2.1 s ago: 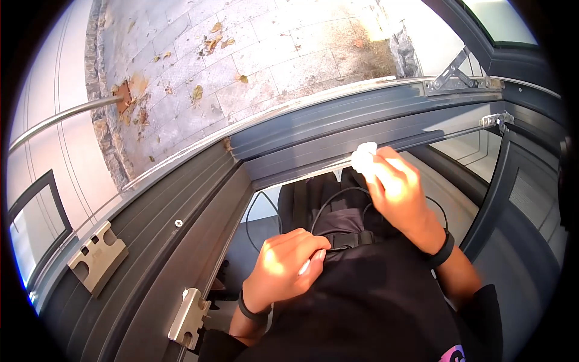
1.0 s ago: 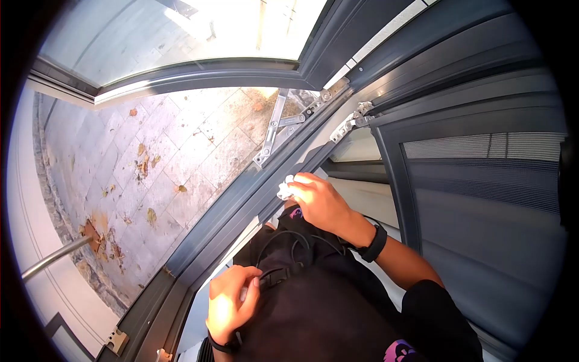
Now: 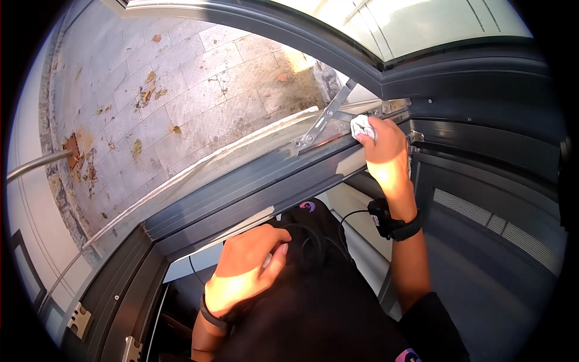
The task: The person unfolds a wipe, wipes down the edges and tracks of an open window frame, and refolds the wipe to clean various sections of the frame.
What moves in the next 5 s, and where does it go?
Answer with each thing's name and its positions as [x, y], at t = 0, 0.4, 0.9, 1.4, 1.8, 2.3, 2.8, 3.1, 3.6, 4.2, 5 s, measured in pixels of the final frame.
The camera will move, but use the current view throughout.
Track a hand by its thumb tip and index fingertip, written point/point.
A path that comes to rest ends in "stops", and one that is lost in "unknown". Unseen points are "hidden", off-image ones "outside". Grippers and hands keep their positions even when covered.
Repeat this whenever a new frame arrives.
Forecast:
crumpled white wipe with dirt stains: [361, 127] [357, 124] [341, 130] [345, 130] [298, 151] [329, 136] [273, 162] [251, 175] [264, 170] [212, 196] [142, 213]
small wadded white tissue: [267, 261] [257, 263] [254, 256] [242, 254] [237, 252] [260, 239] [264, 235] [264, 244] [249, 253] [224, 260] [212, 289]
left hand: [284, 248]/[285, 241] [272, 251]/[274, 245] [270, 243]/[272, 238] [254, 241]/[256, 235] [251, 240]/[251, 235] [270, 226]/[275, 220] [273, 222]/[278, 212] [272, 230]/[276, 222] [257, 239]/[259, 229] [228, 242]/[223, 231] [217, 272]/[211, 267]
right hand: [359, 136]/[364, 125] [353, 135]/[367, 134] [337, 139]/[350, 139] [347, 140]/[354, 132] [306, 157]/[307, 151] [336, 143]/[337, 138] [283, 167]/[285, 165] [266, 177]/[262, 176] [274, 174]/[274, 171] [219, 200]/[219, 195] [154, 211]/[151, 209]

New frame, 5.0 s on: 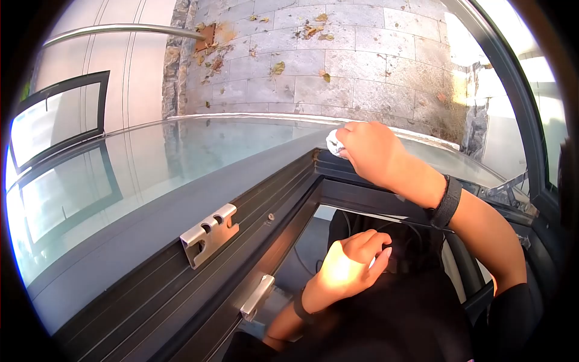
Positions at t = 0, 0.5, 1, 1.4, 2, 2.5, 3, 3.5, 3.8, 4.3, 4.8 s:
crumpled white wipe with dirt stains: [334, 143] [318, 159] [374, 167] [343, 158] [377, 167] [329, 163] [443, 183] [398, 173] [379, 169] [347, 161] [459, 189]
small wadded white tissue: [372, 262] [357, 275] [358, 277] [353, 278] [355, 272] [360, 265] [403, 264] [377, 265] [362, 274] [370, 267] [381, 256]
left hand: [389, 251]/[388, 243] [373, 266]/[375, 257] [375, 269]/[377, 260] [370, 270]/[373, 261] [373, 265]/[375, 257] [378, 259]/[382, 251] [422, 263]/[426, 259] [398, 261]/[400, 259] [385, 271]/[390, 270] [391, 265]/[396, 266] [400, 254]/[406, 253]
right hand: [350, 152]/[348, 147] [334, 168]/[334, 167] [382, 179]/[389, 176] [356, 166]/[356, 160] [393, 180]/[389, 174] [344, 170]/[343, 167] [451, 191]/[449, 185] [407, 184]/[408, 177] [332, 171]/[330, 167] [361, 180]/[362, 174] [470, 201]/[466, 188]

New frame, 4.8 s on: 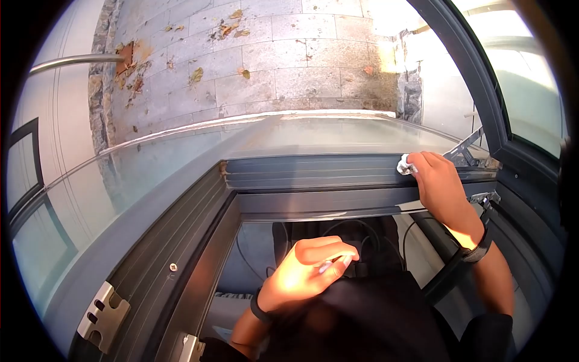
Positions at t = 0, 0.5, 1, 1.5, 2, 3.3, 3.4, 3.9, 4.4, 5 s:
crumpled white wipe with dirt stains: [404, 165] [322, 168] [228, 175] [249, 168] [223, 178] [166, 235] [186, 212] [178, 221] [158, 277] outside
small wadded white tissue: [325, 267] [309, 275] [299, 271] [289, 279] [287, 281] hidden hidden hidden hidden hidden
left hand: [348, 259]/[355, 257] [332, 266]/[338, 263] [321, 263]/[328, 262] [308, 267]/[312, 267] [306, 270]/[312, 270] [174, 356]/[177, 349] [177, 342]/[169, 342] [178, 344]/[159, 340] [186, 344]/[159, 347] [185, 349]/[156, 350]
right hand: [420, 174]/[412, 162] [238, 182]/[240, 179] [250, 178]/[245, 173] [272, 171]/[269, 167] [239, 180]/[239, 179] [184, 236]/[175, 234] [193, 214]/[184, 214] [199, 222]/[190, 219] [195, 273]/[168, 275] outside

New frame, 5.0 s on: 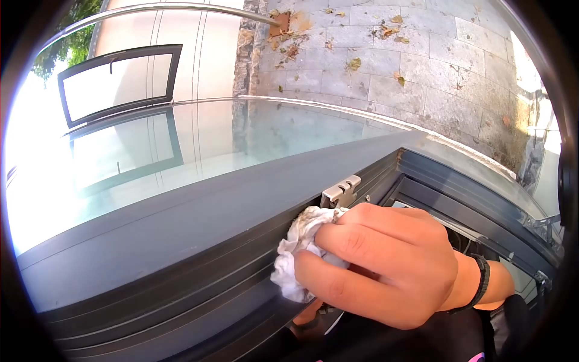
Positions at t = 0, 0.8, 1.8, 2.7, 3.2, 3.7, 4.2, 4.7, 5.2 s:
crumpled white wipe with dirt stains: [299, 252] [307, 246] [360, 211] [386, 182] [392, 175] [389, 176] [319, 246] [209, 308] [132, 348]
left hand: [298, 273]/[270, 263] [303, 271]/[277, 260] [318, 261]/[295, 248] [342, 249]/[324, 234] [349, 244]/[333, 229] [352, 246]/[336, 231] [340, 259]/[323, 243] [340, 264]/[320, 249] [258, 334]/[232, 319]
right hand: [327, 274]/[313, 256] [331, 254]/[311, 231] [390, 218]/[380, 200] [402, 184]/[394, 182] [405, 182]/[399, 178] [400, 185]/[397, 181] [360, 245]/[334, 244] [253, 303]/[208, 321] outside

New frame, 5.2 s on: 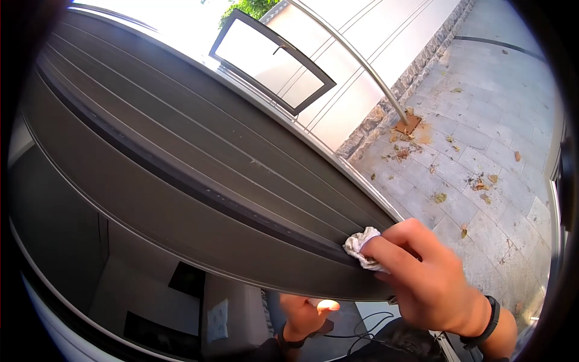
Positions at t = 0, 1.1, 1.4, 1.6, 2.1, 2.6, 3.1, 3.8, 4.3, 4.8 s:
crumpled white wipe with dirt stains: [364, 248] [291, 199] hidden [53, 62] [59, 59] hidden [236, 282] [293, 302] [282, 286] [386, 298]
left hand: [351, 300]/[335, 285] [340, 286]/[343, 287] [334, 275]/[344, 274] [347, 285]/[355, 280] [324, 289]/[342, 287] [351, 292]/[348, 291] [356, 293]/[348, 282] [339, 286]/[334, 268] [339, 273]/[330, 261] [291, 267]/[295, 256]
right hand: [384, 271]/[364, 252] [334, 241]/[287, 193] unknown

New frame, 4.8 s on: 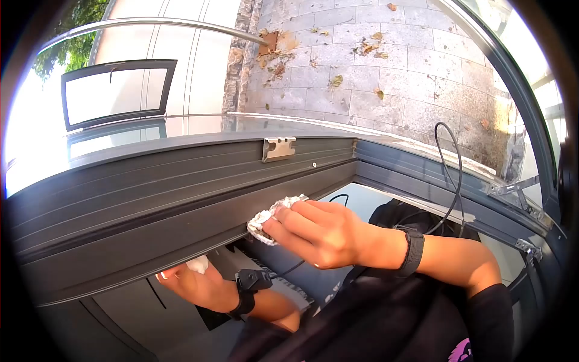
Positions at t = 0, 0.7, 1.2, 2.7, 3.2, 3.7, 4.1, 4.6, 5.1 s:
crumpled white wipe with dirt stains: [268, 223] [189, 244] [207, 216] [131, 244] [63, 246] [78, 285] [215, 245] [81, 207] [47, 220]
left hand: [171, 258]/[169, 246] [166, 253]/[167, 239] [160, 264]/[155, 232] [158, 243]/[156, 229] [166, 230]/[168, 227] [225, 231]/[223, 233] [212, 238]/[218, 235] [203, 240]/[208, 245] [211, 238]/[214, 244]
right hand: [288, 236]/[273, 219] [230, 255]/[199, 238] [237, 228]/[215, 214] [166, 255]/[137, 242] [89, 247]/[64, 241] [117, 291]/[79, 296] [242, 253]/[215, 253] [113, 208]/[80, 213] [72, 201]/[37, 222]

